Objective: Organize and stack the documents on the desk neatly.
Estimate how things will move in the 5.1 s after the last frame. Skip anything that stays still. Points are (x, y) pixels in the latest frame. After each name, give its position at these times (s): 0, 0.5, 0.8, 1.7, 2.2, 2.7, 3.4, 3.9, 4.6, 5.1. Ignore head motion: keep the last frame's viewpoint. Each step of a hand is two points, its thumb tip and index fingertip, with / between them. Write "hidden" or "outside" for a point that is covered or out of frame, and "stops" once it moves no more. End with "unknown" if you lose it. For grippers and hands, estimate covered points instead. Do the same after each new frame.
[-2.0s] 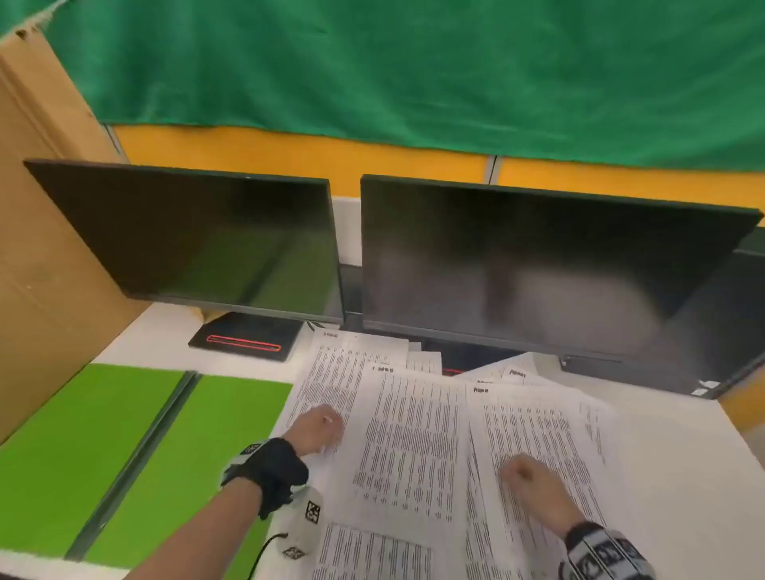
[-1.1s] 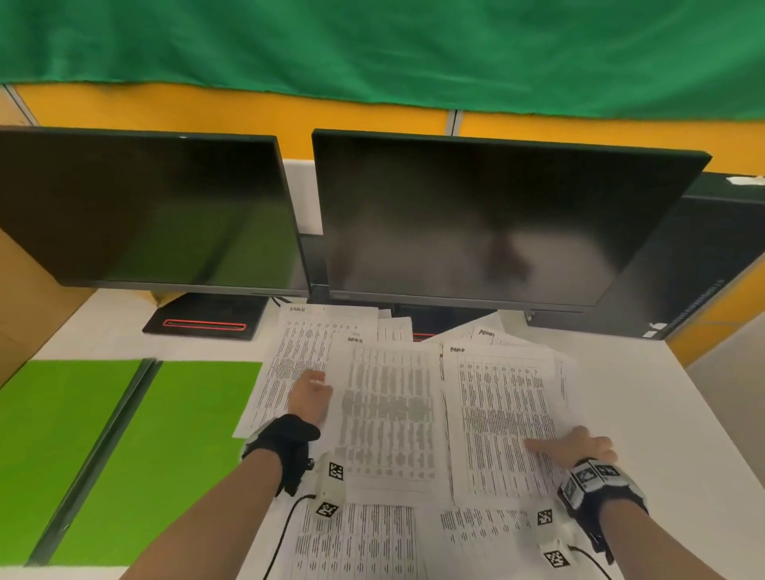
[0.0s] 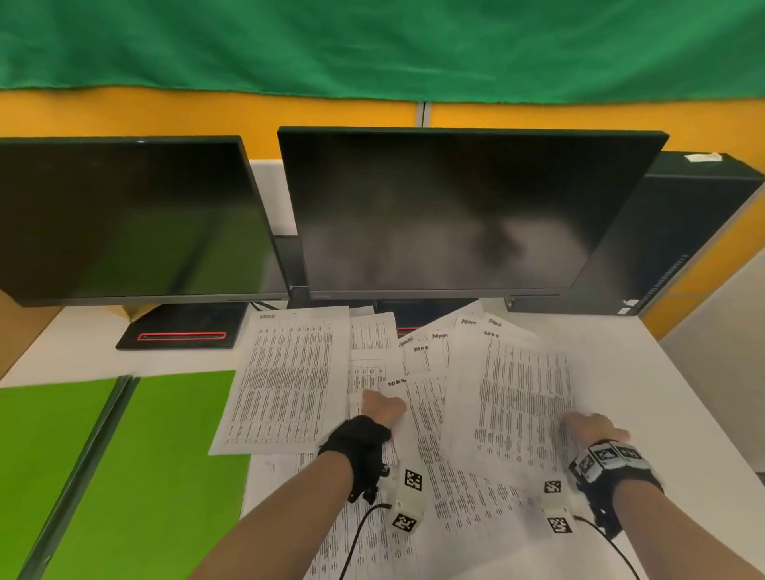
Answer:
stack of printed documents: (508, 407) (524, 407) (495, 430) (518, 384) (473, 394) (394, 436) (358, 422) (383, 408) (458, 426) (483, 434)
left hand: (404, 410)/(372, 393) (387, 383)/(386, 374) (410, 386)/(409, 376) (269, 407)/(209, 398) (287, 461)/(279, 452) (316, 419)/(290, 430) (257, 412)/(247, 380) (299, 422)/(281, 399) (405, 417)/(391, 402) (385, 412)/(332, 382)
right hand: (566, 420)/(580, 430) (577, 437)/(593, 428) (548, 452)/(545, 436) (555, 407)/(549, 396) (504, 423)/(515, 424) (428, 442)/(439, 416) (489, 431)/(528, 401) (506, 426)/(518, 414) (496, 405)/(528, 387) (525, 427)/(524, 416)

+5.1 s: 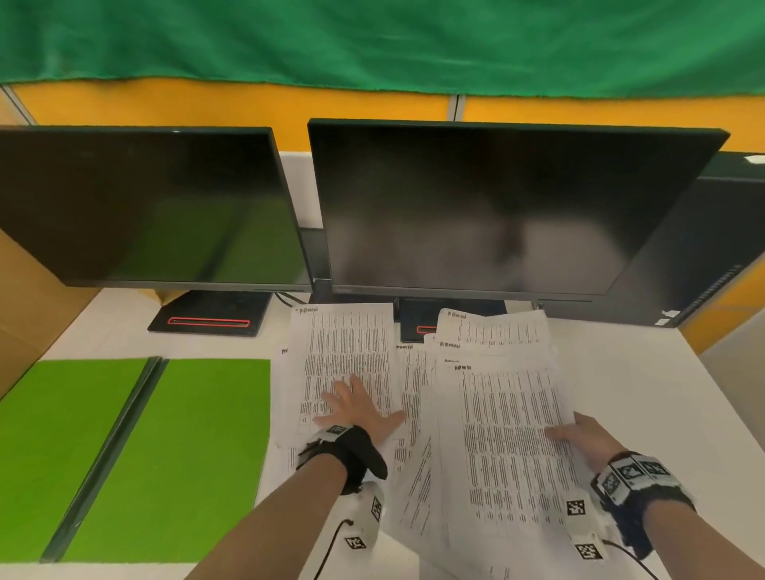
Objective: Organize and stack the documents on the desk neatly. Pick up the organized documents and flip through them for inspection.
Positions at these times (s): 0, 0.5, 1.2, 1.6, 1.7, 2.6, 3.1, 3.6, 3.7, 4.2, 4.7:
stack of printed documents: (502, 440) (506, 441) (479, 430) (476, 425) (477, 422) (497, 427) (452, 420) (421, 424) (416, 419) (418, 298) (405, 320)
left hand: (402, 410)/(351, 377) (353, 384)/(350, 373) (357, 384)/(331, 379) (413, 384)/(394, 383) (416, 382)/(393, 379) (326, 413)/(294, 408) (303, 378)/(307, 363) (382, 407)/(348, 388) (375, 399)/(326, 385) (368, 318)/(359, 306) (369, 313)/(345, 300)
right hand: (547, 438)/(546, 426) (557, 444)/(559, 435) (518, 406)/(512, 406) (515, 442)/(508, 411) (519, 444)/(506, 420) (552, 450)/(542, 428) (500, 440)/(499, 424) (462, 431)/(459, 405) (465, 429)/(456, 404) (463, 336)/(459, 313) (441, 318)/(453, 297)

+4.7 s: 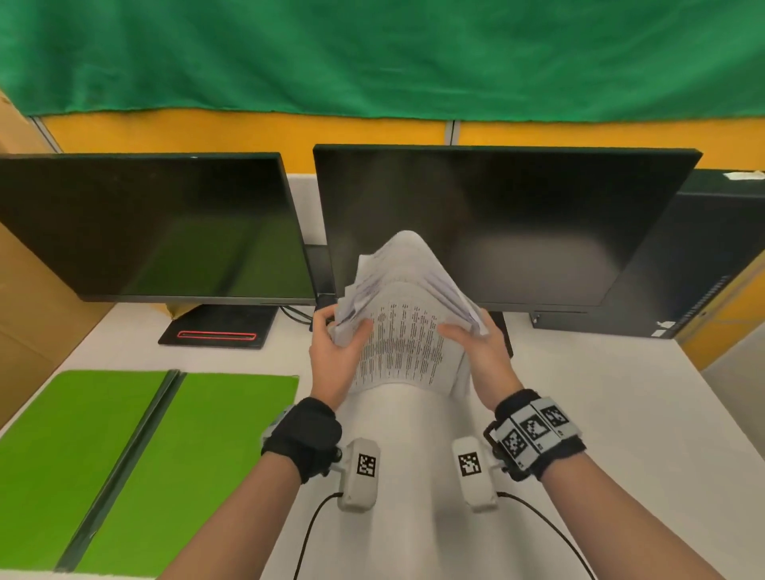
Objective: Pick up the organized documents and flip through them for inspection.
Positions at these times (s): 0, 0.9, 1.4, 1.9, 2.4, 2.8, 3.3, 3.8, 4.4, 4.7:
stack of printed documents: (404, 329) (398, 319) (396, 319) (392, 322) (391, 310) (395, 318) (393, 316) (410, 363) (419, 351) (415, 360)
left hand: (370, 322)/(347, 311) (354, 314)/(345, 304) (357, 344)/(342, 338) (360, 336)/(344, 333) (351, 332)/(345, 321) (361, 340)/(346, 325) (361, 290)/(361, 287) (342, 319)/(333, 322) (346, 327)/(345, 315) (355, 333)/(344, 324)
right hand: (438, 327)/(450, 307) (432, 306)/(446, 290) (437, 314)/(447, 296) (431, 311)/(432, 287) (430, 316)/(435, 302) (440, 295)/(449, 282) (452, 287)/(470, 233) (476, 338)/(471, 324) (491, 351)/(488, 340) (482, 365)/(485, 349)

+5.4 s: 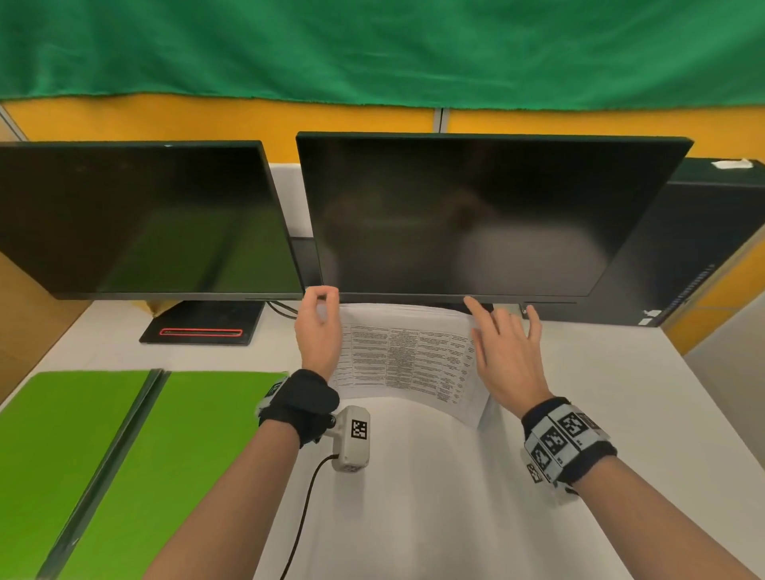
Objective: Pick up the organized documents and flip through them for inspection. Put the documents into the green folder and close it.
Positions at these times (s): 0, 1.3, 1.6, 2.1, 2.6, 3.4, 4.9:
stack of printed documents: (406, 359) (408, 331) (402, 342) (404, 340) (405, 339) (405, 343) (482, 393)
green folder: (108, 469) (108, 469) (108, 469) (108, 469) (108, 469) (108, 469) (270, 460)
left hand: (336, 292)/(339, 294) (362, 329)/(356, 305) (361, 338)/(346, 322) (354, 329)/(342, 315) (366, 281)/(344, 276) (365, 314)/(340, 286) (407, 409)/(375, 404)
right hand: (475, 332)/(472, 307) (449, 344)/(446, 320) (434, 337)/(446, 315) (447, 314)/(452, 268) (441, 313)/(463, 280) (448, 305)/(449, 293) (522, 434)/(508, 417)

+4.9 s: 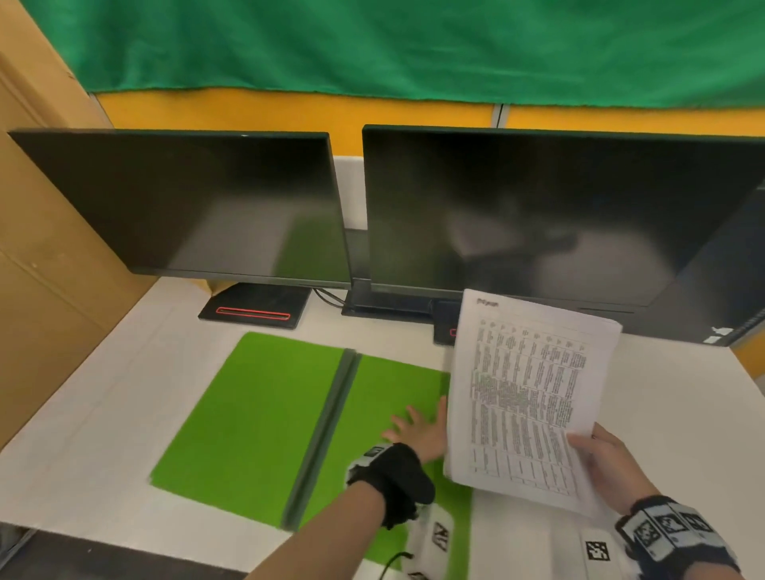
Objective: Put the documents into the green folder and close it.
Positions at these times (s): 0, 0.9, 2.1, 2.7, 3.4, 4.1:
stack of printed documents: (526, 397) (482, 415) (456, 445) (456, 447) hidden hidden
green folder: (320, 437) (379, 445) (385, 445) (406, 455) (482, 452) (669, 469)
left hand: (447, 404)/(414, 397) (404, 399)/(389, 393) (294, 423)/(237, 423) (356, 381)/(356, 384) (432, 513)/(426, 429) (565, 527)/(576, 462)
right hand: (566, 442)/(552, 424) (526, 445)/(513, 440) (516, 465)/(503, 460) (518, 462)/(514, 442) (521, 453)/(533, 428) (641, 472)/(680, 463)

